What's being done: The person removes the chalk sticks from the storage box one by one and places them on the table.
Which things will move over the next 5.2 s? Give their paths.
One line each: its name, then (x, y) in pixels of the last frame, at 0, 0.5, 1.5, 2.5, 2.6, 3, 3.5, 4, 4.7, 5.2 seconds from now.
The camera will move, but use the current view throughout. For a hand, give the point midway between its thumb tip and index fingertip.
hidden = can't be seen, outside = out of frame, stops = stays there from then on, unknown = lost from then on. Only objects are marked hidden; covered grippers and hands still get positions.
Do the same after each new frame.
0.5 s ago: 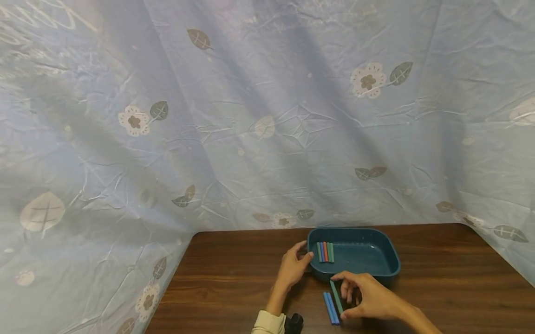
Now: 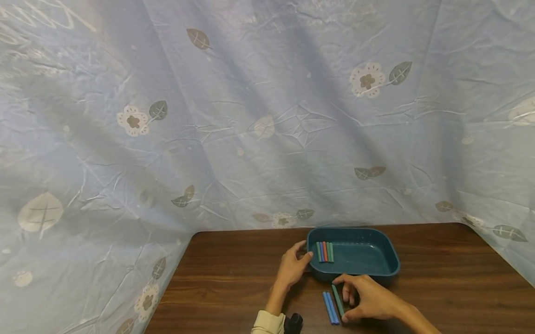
right hand: (334, 296) (333, 301) (332, 304) (331, 294) (331, 293) (333, 283) (334, 267) (331, 251) (331, 244) (330, 247)

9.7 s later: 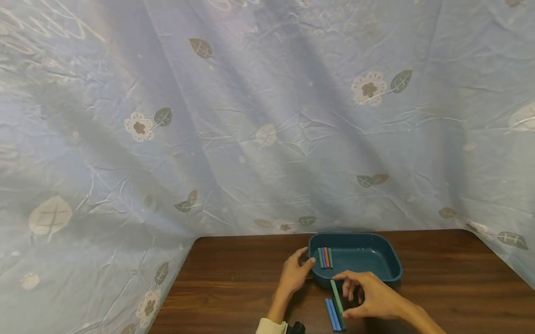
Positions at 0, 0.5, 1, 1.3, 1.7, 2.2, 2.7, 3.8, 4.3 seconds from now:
light green chalk stick: (337, 297) (341, 308) (345, 312) stops
right hand: (336, 293) (339, 304) (343, 307) (341, 310) (341, 311) (340, 310) (340, 305) (337, 289) (337, 274)

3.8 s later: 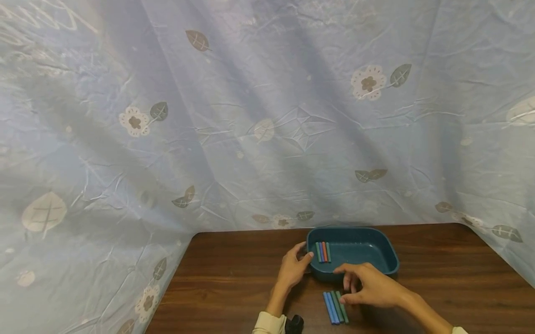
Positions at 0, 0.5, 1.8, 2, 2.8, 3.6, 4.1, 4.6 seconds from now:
right hand: (335, 283) (335, 268) (329, 247) (328, 247) (326, 252) (326, 253) (327, 249) (330, 247)

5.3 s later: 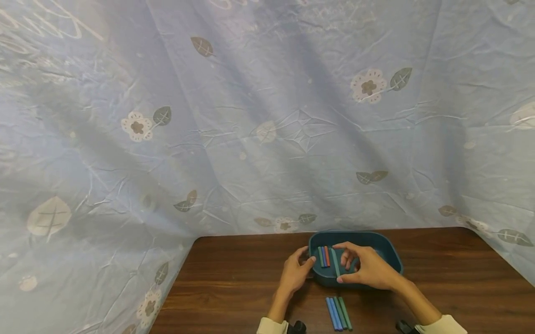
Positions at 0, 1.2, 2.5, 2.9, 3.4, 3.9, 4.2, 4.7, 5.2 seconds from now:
teal green chalk stick: (336, 263) (343, 306) (349, 313) stops
right hand: (334, 262) (340, 303) (343, 309) (341, 304) (334, 289) (330, 269) (326, 260) (325, 249) (325, 249)

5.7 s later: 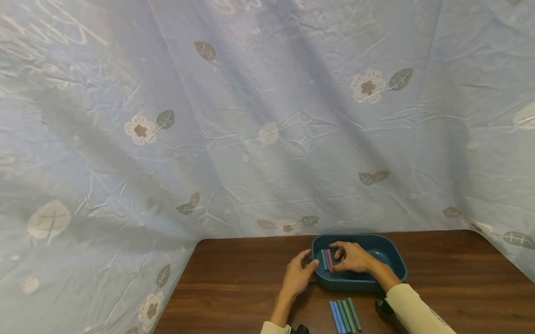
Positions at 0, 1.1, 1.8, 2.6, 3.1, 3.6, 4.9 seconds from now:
orange chalk stick: (330, 260) (332, 254) (334, 254) (347, 267) (352, 279) (352, 297) (360, 316)
right hand: (329, 258) (329, 253) (332, 252) (344, 266) (348, 276) (350, 293) (355, 311)

